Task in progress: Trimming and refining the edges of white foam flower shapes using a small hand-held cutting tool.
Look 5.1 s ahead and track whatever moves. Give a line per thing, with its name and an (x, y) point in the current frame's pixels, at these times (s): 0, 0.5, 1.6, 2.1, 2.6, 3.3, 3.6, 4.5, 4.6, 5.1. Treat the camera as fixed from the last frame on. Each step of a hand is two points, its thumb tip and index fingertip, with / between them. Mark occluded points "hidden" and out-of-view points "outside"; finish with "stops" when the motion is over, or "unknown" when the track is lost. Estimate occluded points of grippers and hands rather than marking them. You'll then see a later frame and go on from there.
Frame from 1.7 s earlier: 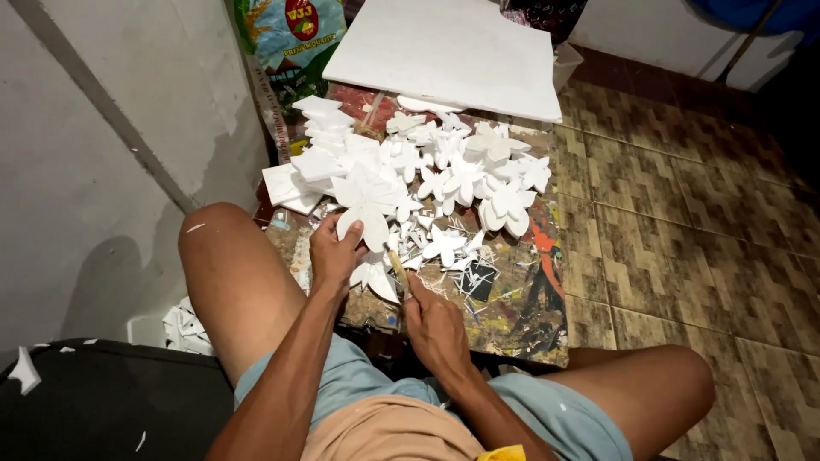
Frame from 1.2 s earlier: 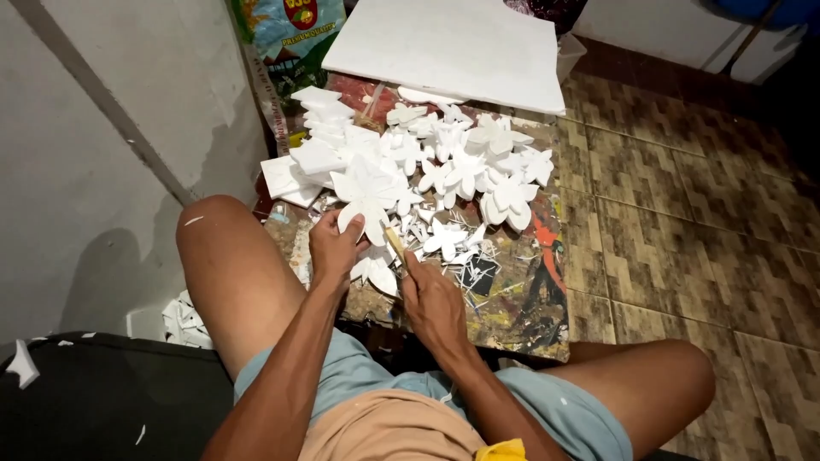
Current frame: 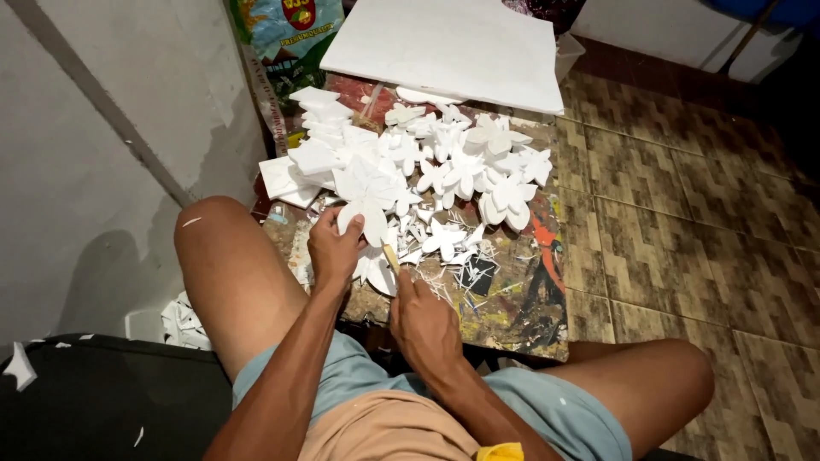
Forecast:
wooden-handled craft knife: (392, 259) (407, 247) (400, 262) (392, 259) (389, 251) (386, 248) (385, 251) (419, 246) (411, 243) (401, 252)
right hand: (398, 300)/(399, 277) (418, 281)/(413, 258) (418, 298)/(411, 272) (413, 287)/(401, 268) (397, 296)/(396, 261) (395, 293)/(395, 253) (392, 294)/(394, 259) (419, 278)/(420, 250) (419, 274)/(414, 254) (416, 282)/(409, 266)

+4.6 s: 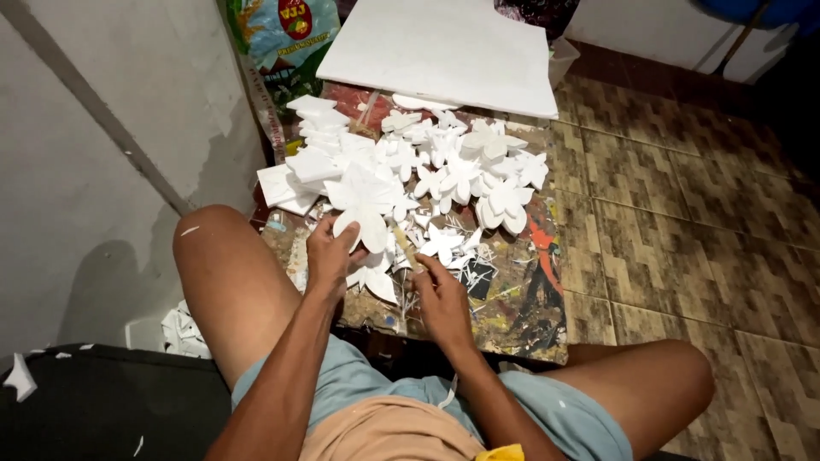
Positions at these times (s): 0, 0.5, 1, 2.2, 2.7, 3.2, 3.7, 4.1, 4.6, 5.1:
white foam butterfly-shaped cutout: (361, 206) (363, 209) (362, 208) (392, 230) (382, 221) (399, 225) (400, 235) (379, 210) stops
wooden-handled craft knife: (406, 247) (396, 256) (396, 263) hidden (471, 233) (441, 239) (449, 233) (393, 269) (384, 261) (382, 258)
left hand: (352, 221)/(348, 221) (351, 223)/(348, 219) (349, 222)/(346, 218) (381, 237)/(375, 237) (370, 235)/(369, 226) (389, 247)/(382, 236) (372, 233)/(370, 240) (357, 222)/(362, 233) stops
right hand: (414, 278)/(409, 258) (411, 286)/(404, 270) (415, 291)/(409, 274) (401, 257)/(414, 255) (453, 252)/(448, 264) (429, 260)/(436, 251) (445, 257)/(438, 256) (401, 299)/(396, 285) (392, 288)/(386, 279) (391, 285)/(383, 276)

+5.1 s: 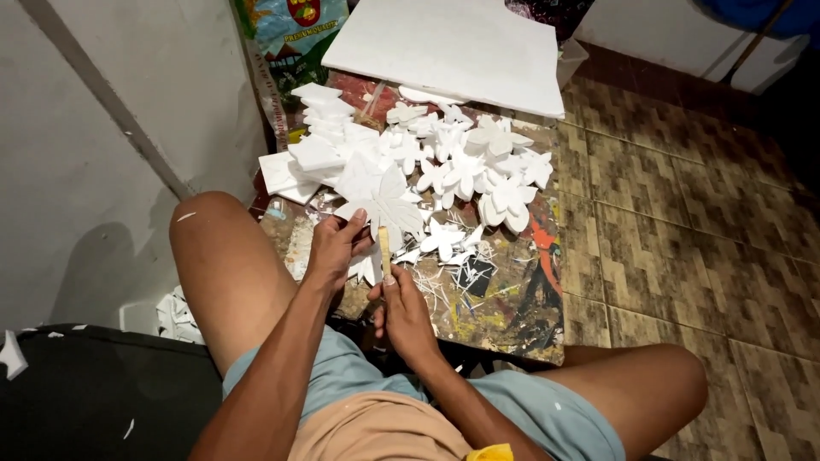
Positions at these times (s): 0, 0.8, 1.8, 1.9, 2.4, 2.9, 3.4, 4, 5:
right hand: (393, 278)/(384, 268) (390, 276)/(380, 270) (389, 272)/(380, 262) (388, 272)/(379, 262) (387, 273)/(378, 263) (388, 274)/(378, 267) (395, 280)/(386, 273) (411, 285)/(401, 279) (397, 280)/(397, 254)

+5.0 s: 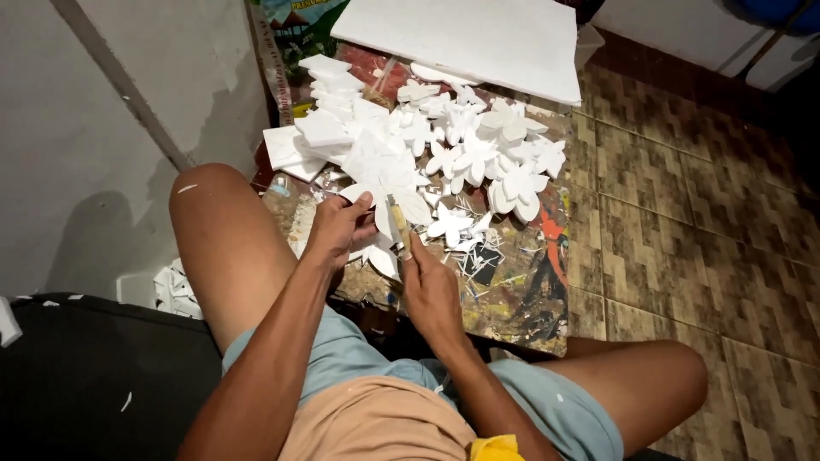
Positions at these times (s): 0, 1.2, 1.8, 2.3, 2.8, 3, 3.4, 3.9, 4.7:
wooden-handled craft knife: (401, 225) (395, 226) (393, 229) (394, 233) (396, 240) (397, 241) (402, 247) (407, 252) (437, 259)
right hand: (406, 264)/(406, 236) (396, 269)/(402, 239) (396, 271)/(400, 240) (401, 273)/(403, 243) (406, 279)/(408, 249) (410, 281)/(408, 249) (421, 284)/(416, 254) (433, 290)/(420, 259) (446, 280)/(445, 260)

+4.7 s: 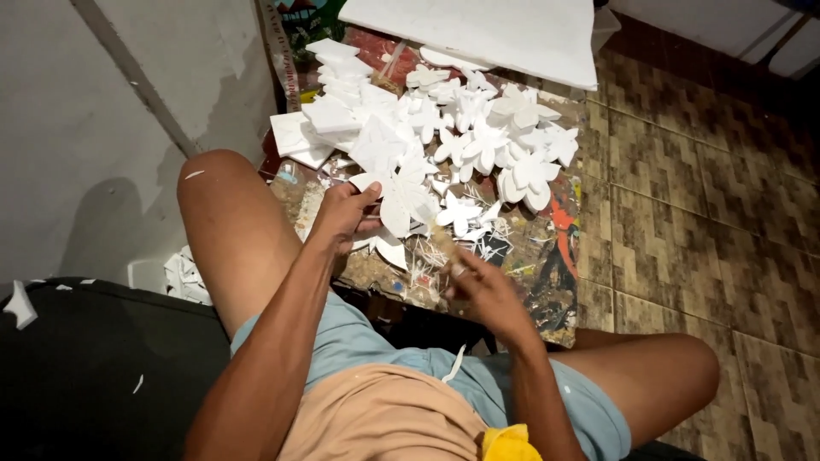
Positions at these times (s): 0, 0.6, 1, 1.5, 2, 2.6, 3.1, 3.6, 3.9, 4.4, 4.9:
white foam butterfly-shaped cutout: (397, 190) (429, 203) (443, 201) (441, 199) (424, 239) (427, 209) (421, 209) stops
wooden-handled craft knife: (445, 248) (477, 213) (490, 214) (485, 212) (486, 205) (514, 219) (419, 231) stops
left hand: (374, 185)/(373, 195) (396, 191)/(395, 193) (404, 209)/(405, 206) (430, 225)/(424, 205) (398, 236)/(424, 200) (397, 197)/(399, 196) (390, 191)/(392, 191) (389, 190)/(392, 192) (389, 191)/(393, 192) stops
right hand: (453, 270)/(452, 249) (446, 234)/(459, 230) (458, 232)/(471, 230) (452, 233)/(464, 229) (465, 221)/(469, 216) (486, 227)/(485, 240) (440, 271)/(430, 239) (439, 273)/(429, 240) (441, 270)/(429, 242) stops

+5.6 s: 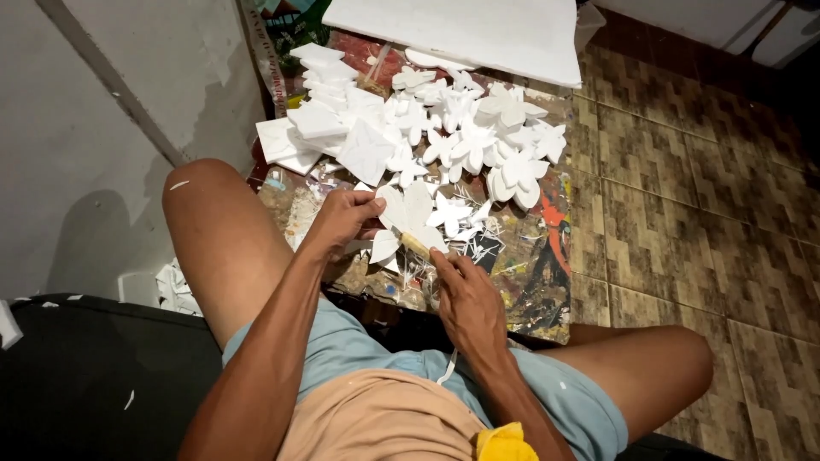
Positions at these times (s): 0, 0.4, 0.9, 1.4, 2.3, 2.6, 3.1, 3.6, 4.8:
white foam butterfly-shaped cutout: (407, 220) (405, 225) (405, 230) (405, 232) (403, 233) (402, 232) (411, 220) (418, 211) (429, 209)
wooden-handled craft knife: (415, 245) (425, 247) (415, 246) (416, 246) (419, 251) (416, 252) (479, 223) (474, 213) (490, 195)
left hand: (379, 203)/(381, 204) (378, 208)/(382, 208) (382, 211)/(385, 211) (383, 213)/(386, 212) (379, 214)/(383, 213) (381, 214)/(384, 213) (385, 203)/(385, 206) (414, 233)/(403, 209) (434, 252)/(421, 238)
right hand: (444, 281)/(428, 252) (449, 278)/(441, 256) (440, 270)/(432, 253) (444, 275)/(434, 257) (444, 281)/(434, 263) (441, 281)/(431, 265) (453, 251)/(466, 242) (446, 231)/(457, 229) (464, 211)/(472, 211)

